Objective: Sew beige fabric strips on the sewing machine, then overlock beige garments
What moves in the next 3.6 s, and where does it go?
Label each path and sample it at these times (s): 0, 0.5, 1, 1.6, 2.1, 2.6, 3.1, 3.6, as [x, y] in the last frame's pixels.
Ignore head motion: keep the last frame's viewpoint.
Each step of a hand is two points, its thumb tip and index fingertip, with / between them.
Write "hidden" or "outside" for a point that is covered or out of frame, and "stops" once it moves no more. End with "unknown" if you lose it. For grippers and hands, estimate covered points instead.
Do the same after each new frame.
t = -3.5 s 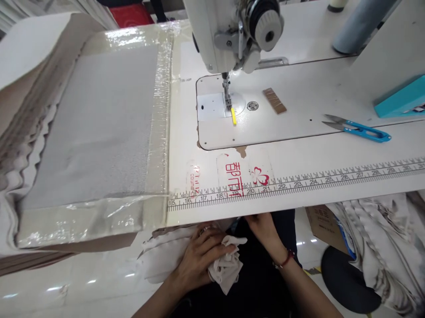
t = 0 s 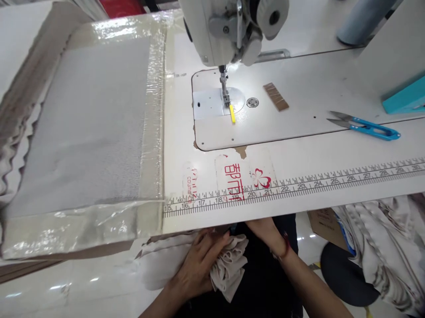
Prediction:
left hand: [224, 257]/[231, 235] [227, 267]/[233, 251] [225, 263]/[234, 253] [224, 261]/[233, 248] [222, 262]/[232, 241] [224, 265]/[228, 249] [224, 264]/[230, 249] [224, 264]/[232, 250]
right hand: [229, 224]/[231, 226] [222, 211]/[223, 207] [234, 225]/[239, 234] [232, 236]/[236, 240] [230, 218]/[230, 226] [236, 215]/[238, 219] [235, 222]/[228, 221] [223, 206]/[223, 202]

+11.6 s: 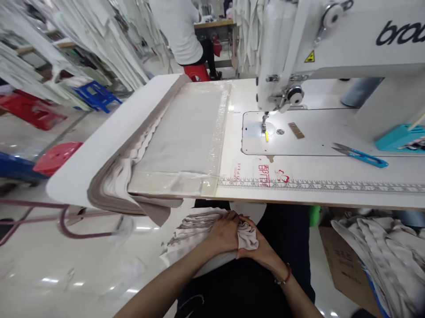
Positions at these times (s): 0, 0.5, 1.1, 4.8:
bundle of beige fabric strips: [211, 238] [205, 241] [202, 238] outside
left hand: [243, 239]/[241, 223] [246, 246]/[238, 211] [191, 215]/[190, 205] [304, 316]/[315, 301]
right hand: [236, 257]/[236, 217] [228, 241]/[229, 222] [225, 228]/[226, 216] outside

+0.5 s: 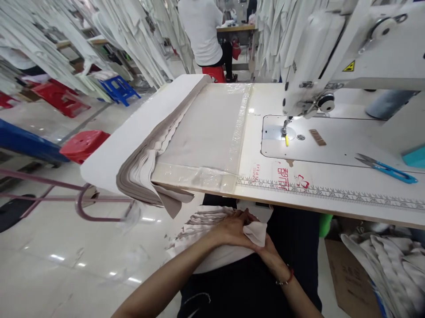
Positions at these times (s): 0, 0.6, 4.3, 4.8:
bundle of beige fabric strips: [218, 238] [213, 236] outside outside
left hand: [258, 249]/[250, 214] [204, 211]/[202, 201] outside/[327, 317] outside
right hand: [242, 242]/[242, 223] [239, 228]/[238, 217] outside unknown

